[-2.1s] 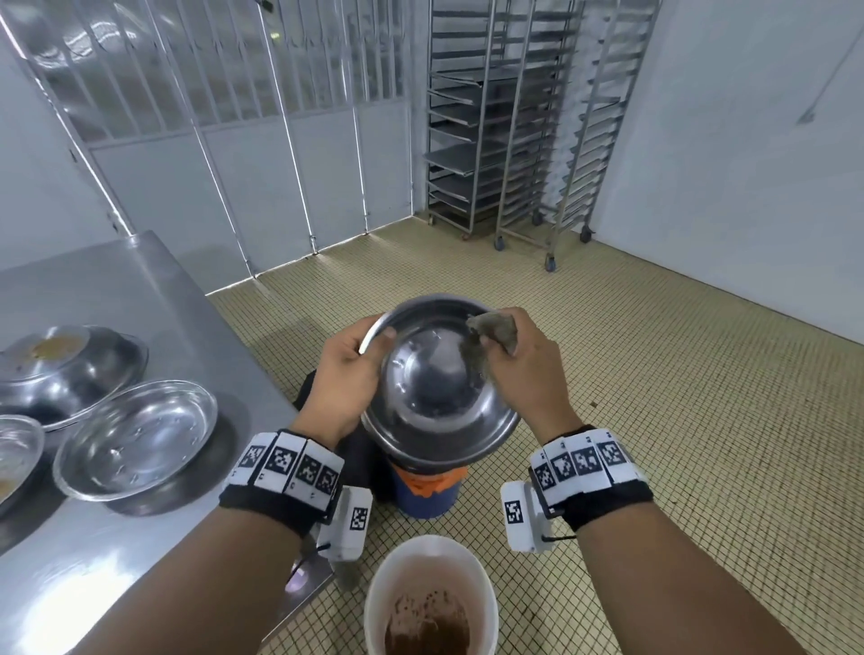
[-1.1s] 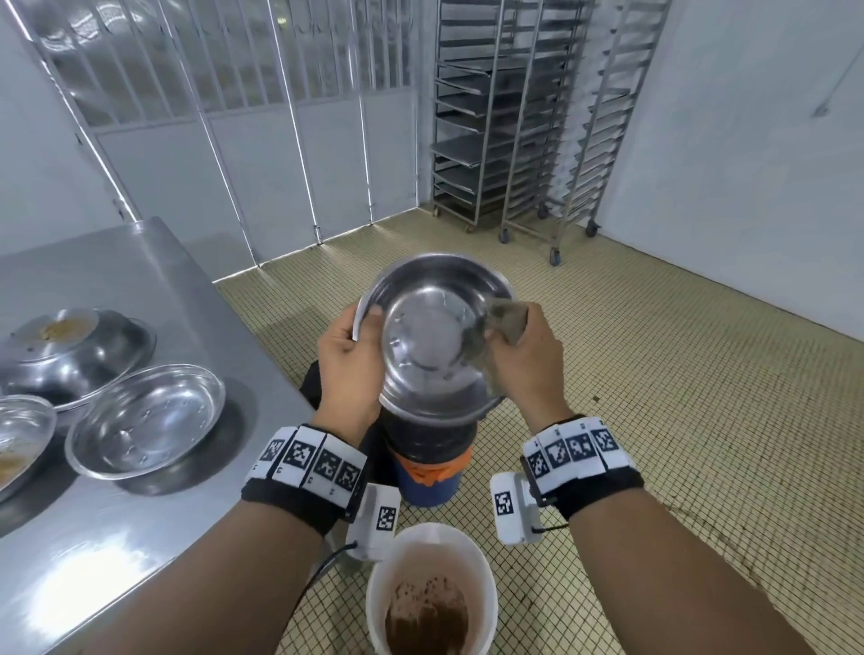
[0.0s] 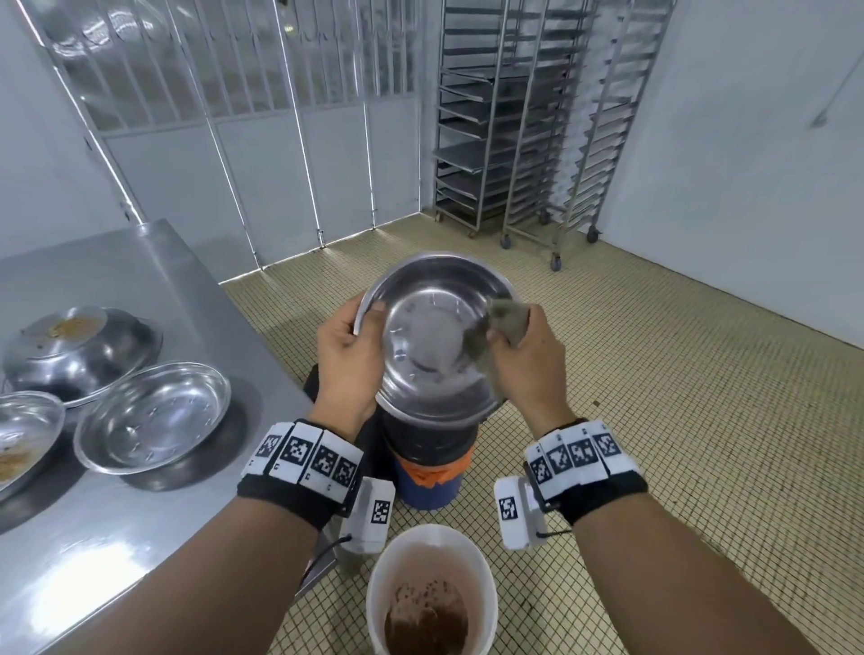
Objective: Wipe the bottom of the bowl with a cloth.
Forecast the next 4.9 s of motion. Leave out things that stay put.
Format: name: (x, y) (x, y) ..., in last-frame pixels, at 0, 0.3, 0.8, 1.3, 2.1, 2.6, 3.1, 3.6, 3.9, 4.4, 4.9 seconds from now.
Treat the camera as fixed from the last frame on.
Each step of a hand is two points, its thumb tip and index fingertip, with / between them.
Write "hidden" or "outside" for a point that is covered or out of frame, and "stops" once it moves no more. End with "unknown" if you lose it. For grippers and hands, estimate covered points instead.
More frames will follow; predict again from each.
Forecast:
stainless steel bowl with barcode sticker: (437, 340) (449, 348) (444, 354) (427, 340) (385, 374) (388, 424) (383, 419) (391, 412) (398, 419) stops
grey-brown cloth: (505, 323) (507, 316) (505, 321) (493, 327) (458, 367) (422, 369) (419, 427) (417, 364) (443, 363) (406, 372) (429, 376)
left hand: (379, 305)/(395, 299) (394, 321)/(400, 307) (390, 312)/(409, 307) (362, 314)/(365, 306) (355, 355)/(364, 353) (357, 374)/(380, 381) (351, 372)/(373, 385) (359, 363)/(386, 372) (364, 368)/(390, 384) (359, 363)/(375, 380) (380, 360)/(378, 370)
right hand: (491, 327)/(504, 315) (503, 320)/(511, 305) (494, 325)/(504, 313) (489, 330)/(495, 323) (460, 370)/(455, 364) (420, 380)/(424, 371) (431, 391)/(415, 383) (417, 376)/(414, 338) (444, 369)/(446, 361) (413, 378)/(415, 349) (426, 391)/(447, 349)

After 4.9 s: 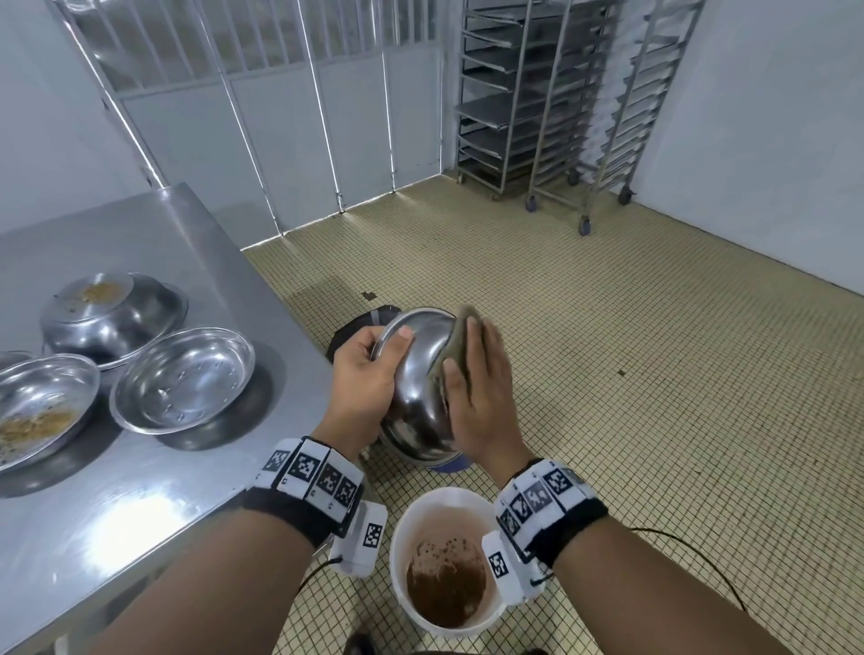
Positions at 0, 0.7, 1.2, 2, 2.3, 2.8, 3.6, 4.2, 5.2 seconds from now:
stainless steel bowl with barcode sticker: (423, 385) (434, 409) (429, 385) (439, 393) (435, 409) (431, 426) (448, 400) (459, 400) (460, 383)
grey-brown cloth: (455, 344) (450, 360) (471, 388) (477, 320) (464, 340) (499, 387) (514, 348) (492, 341) (514, 340)
left hand: (404, 327)/(401, 338) (423, 361)/(428, 366) (385, 331)/(388, 348) (432, 345)/(434, 346) (429, 351)/(425, 349) (416, 333)/(424, 348) (401, 309)/(416, 337) (436, 320)/(422, 347) (427, 306)/(420, 330)
right hand: (452, 360)/(473, 316) (449, 367)/(452, 338) (463, 405)/(491, 359) (478, 319)/(476, 307) (459, 341)/(450, 308) (462, 341)/(452, 350) (505, 316)/(485, 325) (480, 315)/(469, 323) (503, 325)/(502, 329)

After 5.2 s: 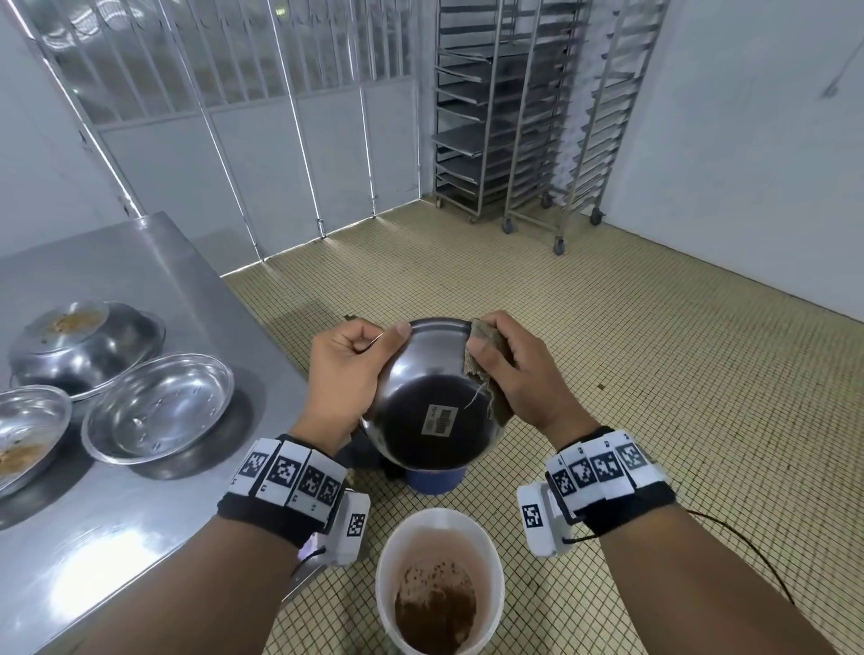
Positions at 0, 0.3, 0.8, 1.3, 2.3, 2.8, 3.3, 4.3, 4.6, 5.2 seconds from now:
stainless steel bowl with barcode sticker: (433, 397) (432, 402) (435, 402) (437, 405) (418, 408) (423, 408) (419, 400) (424, 408) stops
grey-brown cloth: (483, 354) (482, 355) (487, 354) (475, 349) (457, 364) (458, 355) (466, 360) (463, 362) (472, 359) (462, 360)
left hand: (401, 324)/(394, 348) (399, 329)/(393, 349) (399, 330)/(394, 353) (408, 333)/(400, 354) (410, 339)/(393, 357) (408, 339)/(397, 359) (396, 332)/(387, 352) (403, 339)/(393, 361) (396, 331)/(391, 352) (395, 336)/(390, 359)
right hand: (471, 339)/(472, 344) (464, 358)/(467, 346) (462, 355)/(473, 348) (450, 353)/(463, 344) (451, 346)/(444, 336) (452, 338)/(442, 342) (459, 338)/(452, 347) (455, 337)/(447, 349) (464, 332)/(456, 347) (465, 336)/(456, 349)

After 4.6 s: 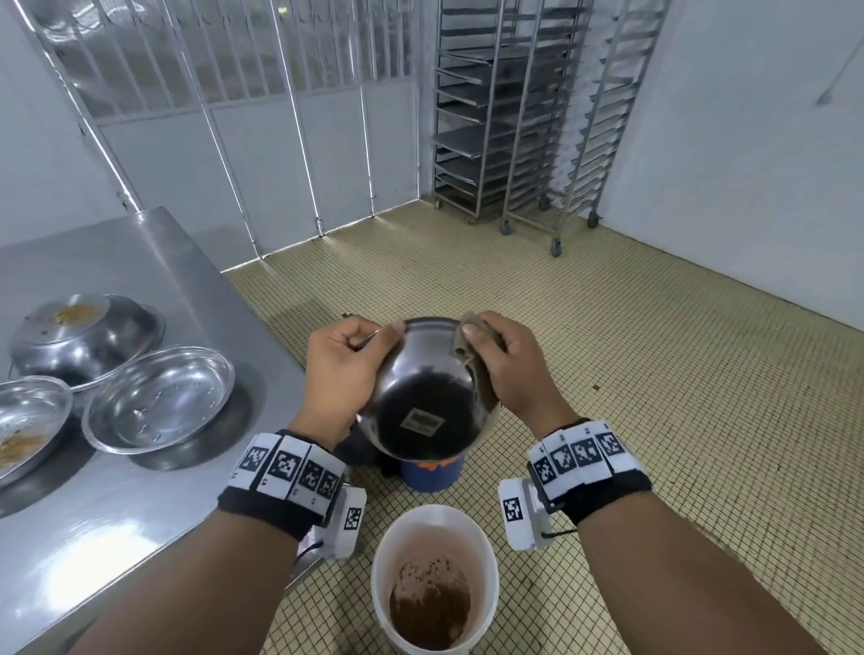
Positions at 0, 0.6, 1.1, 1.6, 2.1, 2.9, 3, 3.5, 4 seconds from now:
stainless steel bowl with barcode sticker: (425, 392) (425, 397) (430, 398) (423, 401) (423, 396) (437, 384) (436, 384) (426, 382) (411, 379)
grey-brown cloth: (473, 351) (462, 352) (464, 353) (456, 358) (460, 351) (470, 341) (469, 341) (451, 332) (457, 340)
left hand: (398, 323)/(393, 344) (397, 328)/(392, 351) (420, 330)/(412, 349) (409, 335)/(404, 352) (397, 326)/(392, 347) (425, 323)/(415, 341) (425, 320)/(414, 340) (413, 319)/(398, 344) (387, 315)/(381, 339)
right hand: (465, 325)/(457, 340) (465, 329)/(457, 341) (459, 328)/(452, 339) (452, 331)/(445, 342) (457, 328)/(448, 341) (468, 318)/(465, 337) (465, 318)/(464, 337) (440, 313)/(436, 324) (450, 314)/(443, 334)

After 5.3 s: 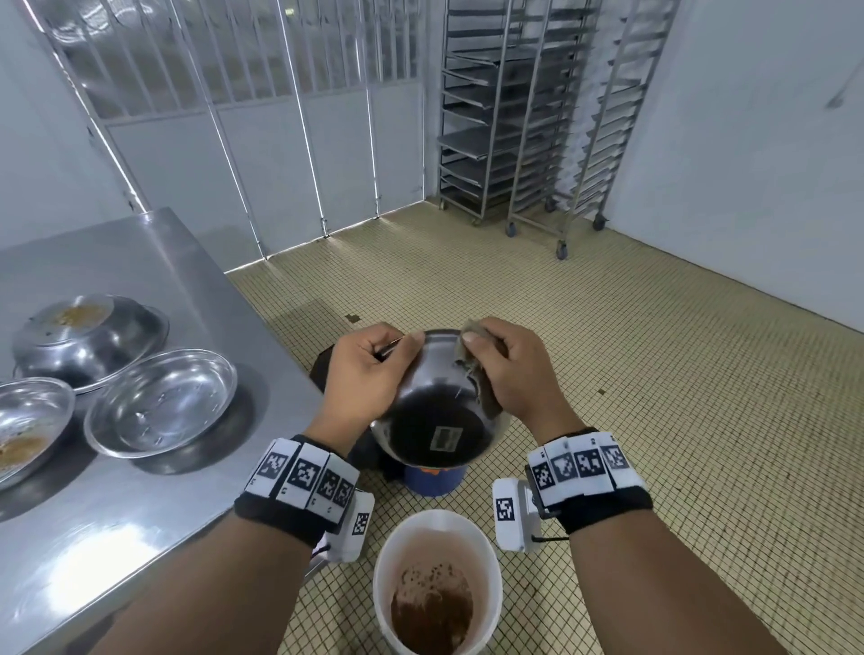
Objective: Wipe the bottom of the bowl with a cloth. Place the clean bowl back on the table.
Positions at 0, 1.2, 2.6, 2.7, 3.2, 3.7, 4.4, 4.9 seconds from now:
stainless steel bowl with barcode sticker: (436, 401) (434, 381) (425, 369) (421, 371) (326, 439) (89, 561) outside outside
grey-brown cloth: (475, 354) (502, 364) (493, 350) (485, 353) (364, 416) (185, 469) (50, 525) (61, 497)
left hand: (415, 332)/(411, 355) (389, 311)/(391, 338) (367, 301)/(372, 325) (359, 307)/(367, 331) (290, 407)/(299, 408) outside outside outside
right hand: (469, 332)/(461, 351) (499, 327)/(486, 352) (491, 316)/(484, 351) (485, 315)/(480, 347) (365, 377)/(369, 400) (157, 440)/(175, 453) (49, 499)/(46, 525) (46, 478)/(59, 497)

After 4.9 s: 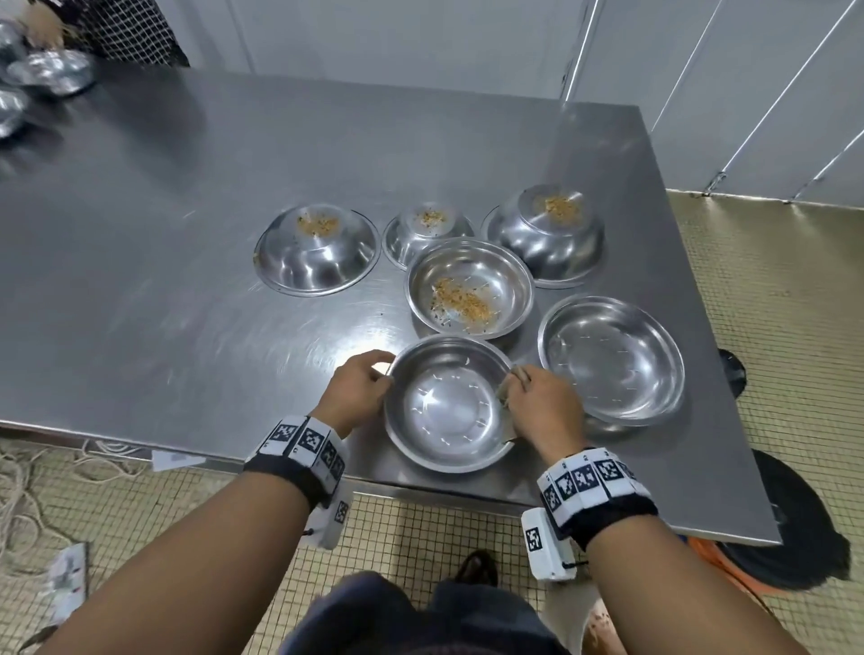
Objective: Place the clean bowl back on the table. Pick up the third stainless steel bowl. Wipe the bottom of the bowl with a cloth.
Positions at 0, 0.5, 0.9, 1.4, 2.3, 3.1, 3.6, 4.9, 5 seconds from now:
grey-brown cloth: (512, 394) (523, 275) (517, 287) (520, 280) (609, 405) outside outside outside outside
stainless steel bowl with crumbs inside: (470, 290) (467, 292) (472, 301) (472, 280) (563, 363) (819, 643) outside outside outside
left hand: (388, 377)/(396, 360) (400, 298)/(400, 289) (415, 283)/(406, 267) (409, 260)/(413, 239) (504, 304)/(524, 289) (820, 616)/(847, 592) outside outside outside
right hand: (514, 371)/(508, 390) (520, 260)/(516, 284) (527, 266)/(516, 285) (532, 249)/(525, 269) (641, 380)/(631, 395) outside outside outside outside

